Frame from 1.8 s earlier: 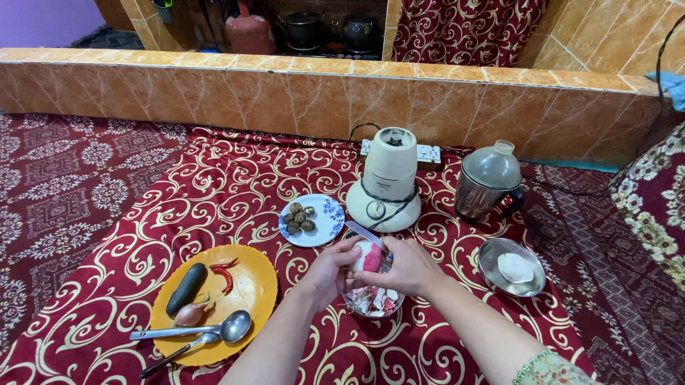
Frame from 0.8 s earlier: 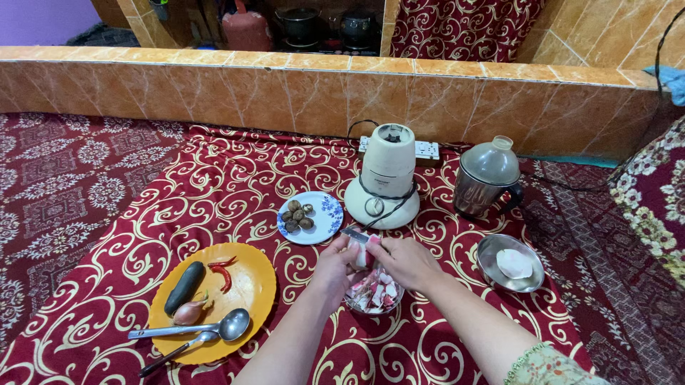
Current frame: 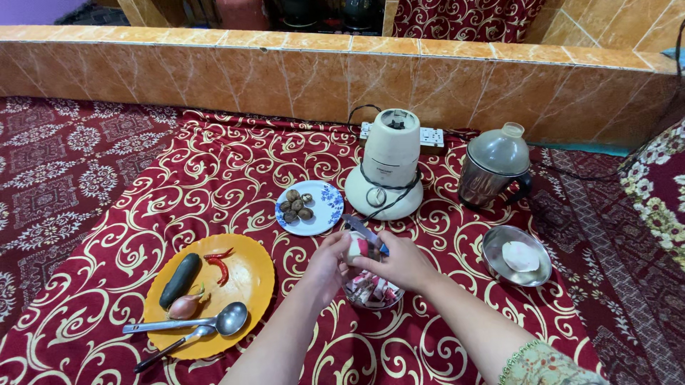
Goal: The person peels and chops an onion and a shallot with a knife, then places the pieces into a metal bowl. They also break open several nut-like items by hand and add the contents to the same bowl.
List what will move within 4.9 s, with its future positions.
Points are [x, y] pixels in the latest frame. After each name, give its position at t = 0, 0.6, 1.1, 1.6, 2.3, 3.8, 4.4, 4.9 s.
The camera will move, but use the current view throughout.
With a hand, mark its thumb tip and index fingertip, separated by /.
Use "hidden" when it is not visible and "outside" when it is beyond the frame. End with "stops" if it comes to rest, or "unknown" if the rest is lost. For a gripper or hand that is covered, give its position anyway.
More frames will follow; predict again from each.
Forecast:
pink and white radish: [356, 247] [364, 245] [366, 244] [360, 237] [342, 246] [364, 246] [366, 246] [360, 235]
blue-handled knife: [370, 237] [368, 233] [367, 236] [366, 244] [372, 245] [373, 223] [369, 227] [373, 221]
left hand: [344, 236]/[350, 233] [351, 232]/[361, 225] [352, 238]/[363, 227] [350, 233]/[352, 220] [327, 237]/[337, 226] [353, 238]/[367, 220] [357, 239]/[368, 225] [362, 232]/[359, 214]
right hand: [356, 264]/[375, 246] [356, 262]/[377, 246] [360, 257]/[379, 252] [364, 254]/[385, 261] [377, 264]/[393, 251] [364, 247]/[376, 243] [367, 248]/[378, 247] [375, 226]/[384, 252]

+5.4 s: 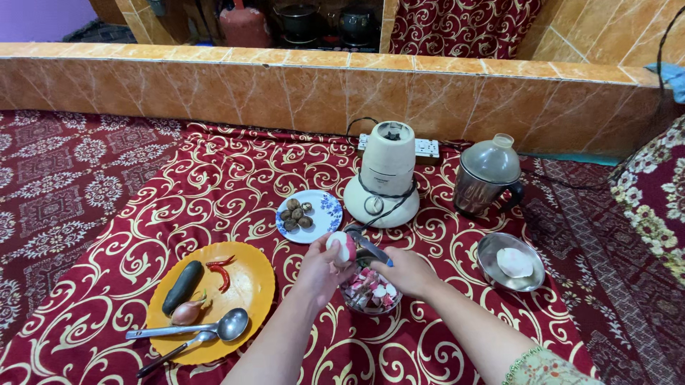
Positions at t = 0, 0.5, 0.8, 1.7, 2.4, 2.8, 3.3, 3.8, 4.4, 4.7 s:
pink and white radish: [340, 248] [358, 250] [359, 250] [358, 250] [355, 258] [365, 254] [363, 251] [365, 251] [359, 248] [329, 255]
blue-handled knife: [372, 249] [368, 234] [369, 235] [363, 245] [373, 248] [371, 241] [364, 243] [365, 241] [366, 242] [368, 252]
left hand: [335, 242]/[333, 234] [350, 243]/[359, 231] [354, 244]/[359, 229] [351, 245]/[353, 232] [347, 253]/[352, 242] [353, 246]/[360, 237] [351, 245]/[358, 237] [353, 245]/[364, 238] [352, 242]/[349, 233] [321, 251]/[317, 242]
right hand: [370, 264]/[380, 267] [357, 258]/[367, 247] [360, 256]/[373, 254] [362, 255]/[377, 262] [363, 281]/[389, 265] [360, 272]/[380, 257] [359, 260]/[380, 256] [360, 259]/[383, 257] [365, 251]/[384, 263] [368, 263]/[391, 263]

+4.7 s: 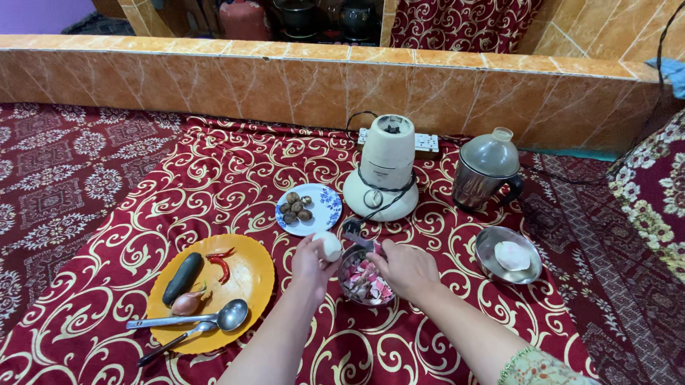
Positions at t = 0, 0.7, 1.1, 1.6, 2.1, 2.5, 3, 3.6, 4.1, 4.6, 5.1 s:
pink and white radish: [327, 247] [350, 243] [359, 241] [358, 224] [368, 203] [368, 180] [364, 156] [366, 158] [366, 186] [327, 224] [339, 225]
blue-handled knife: [366, 244] [370, 229] [370, 221] [368, 210] [374, 189] [374, 162] [372, 132] [373, 132] [371, 169] [377, 211] [373, 224]
left hand: [320, 243]/[315, 235] [336, 239]/[353, 222] [344, 233]/[361, 221] [343, 221]/[353, 221] [352, 200]/[365, 198] [353, 174]/[366, 177] [355, 138]/[374, 146] [357, 141]/[371, 144] [361, 176]/[374, 175] [319, 210]/[330, 212] [328, 212]/[338, 210]
right hand: [366, 254]/[389, 255] [355, 265]/[371, 241] [354, 249]/[371, 235] [352, 235]/[369, 228] [360, 216]/[367, 212] [364, 186]/[383, 191] [370, 142]/[377, 167] [371, 144]/[376, 168] [376, 180]/[380, 196] [379, 220]/[386, 222] [369, 248]/[385, 243]

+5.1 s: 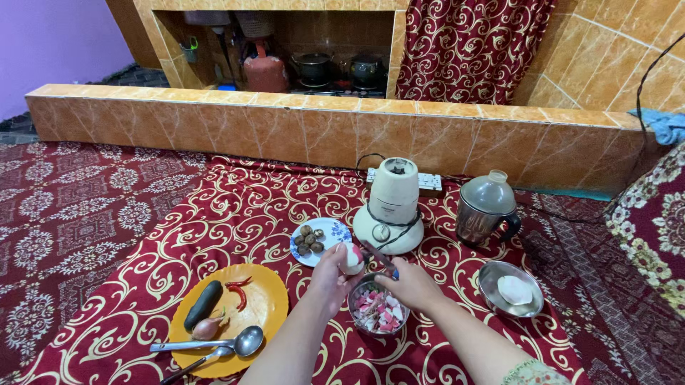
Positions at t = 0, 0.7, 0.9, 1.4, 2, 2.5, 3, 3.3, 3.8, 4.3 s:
pink and white radish: [350, 258] [368, 257] [369, 258] [373, 257] [364, 255] [350, 265] [369, 264] stops
blue-handled knife: [381, 258] [377, 239] [377, 241] [377, 242] [375, 246] [383, 252] [376, 251] [375, 253] [373, 254] [369, 258]
left hand: [341, 246]/[349, 244] [356, 244]/[371, 237] [358, 245]/[375, 238] [359, 242]/[373, 242] [363, 246]/[363, 237] [345, 258]/[346, 249] [358, 255]/[370, 247] [360, 255]/[370, 248] [365, 259]/[375, 253] [362, 260]/[369, 253]
right hand: [377, 280]/[392, 276] [364, 278]/[378, 255] [365, 281]/[375, 263] [366, 273]/[391, 268] [380, 253]/[389, 273] [378, 271]/[388, 265] [362, 282]/[385, 266] [366, 280]/[389, 273] [372, 272]/[394, 268] [372, 266]/[392, 272]

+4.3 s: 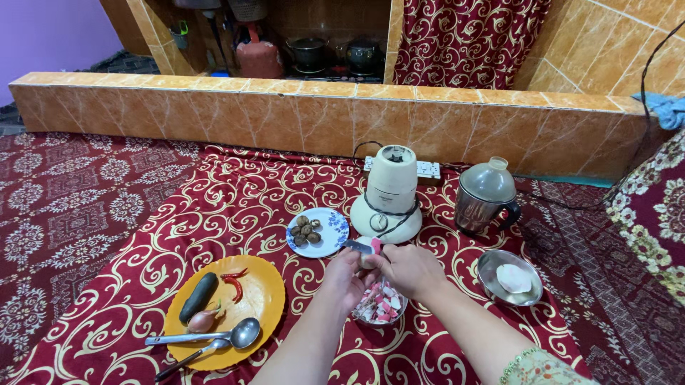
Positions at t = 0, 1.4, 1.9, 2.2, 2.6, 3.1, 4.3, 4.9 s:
pink and white radish: [366, 252] [369, 266] [371, 260] [372, 257] [369, 255] [368, 257] [362, 258] [370, 262]
blue-handled knife: [366, 249] [379, 245] [376, 242] [374, 243] [375, 245] [371, 240] [376, 248] [374, 251]
left hand: [359, 250]/[366, 244] [358, 252]/[374, 238] [360, 240]/[377, 230] [362, 246]/[376, 233] [361, 243]/[372, 230] [359, 237]/[372, 231] [351, 250]/[359, 239] [357, 250]/[370, 241]
right hand: [370, 257]/[390, 263] [368, 280]/[383, 262] [367, 267]/[388, 259] [368, 265]/[389, 260] [374, 257]/[384, 261] [374, 246]/[380, 266] [365, 279]/[380, 264] [366, 277]/[383, 268]

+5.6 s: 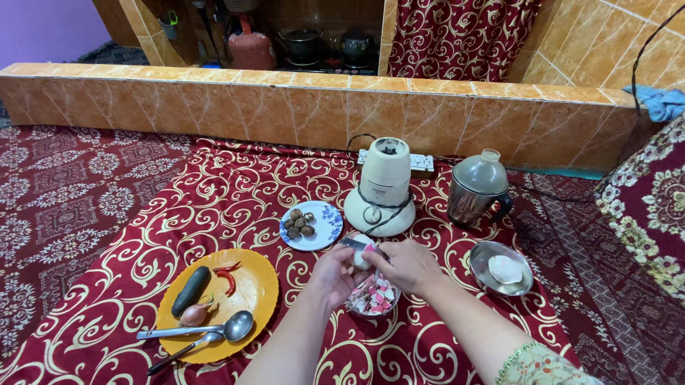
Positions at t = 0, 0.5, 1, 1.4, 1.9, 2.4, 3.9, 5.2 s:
pink and white radish: [362, 252] [330, 244] [331, 247] [353, 248] [358, 250] [361, 249] [337, 257] [482, 264]
blue-handled knife: [365, 247] [366, 251] [369, 248] [368, 236] [365, 240] [362, 244] [367, 250] [483, 246]
left hand: [350, 247]/[359, 235] [317, 234]/[326, 230] [320, 233]/[326, 228] [340, 241]/[349, 229] [351, 246]/[354, 230] [351, 247]/[356, 234] [328, 252]/[325, 244] [459, 249]/[451, 243]
right hand: [365, 255]/[377, 261] [366, 262]/[382, 267] [373, 260]/[385, 258] [354, 269]/[373, 256] [353, 269]/[377, 264] [357, 262]/[384, 259] [367, 270]/[375, 264] [482, 271]/[486, 256]

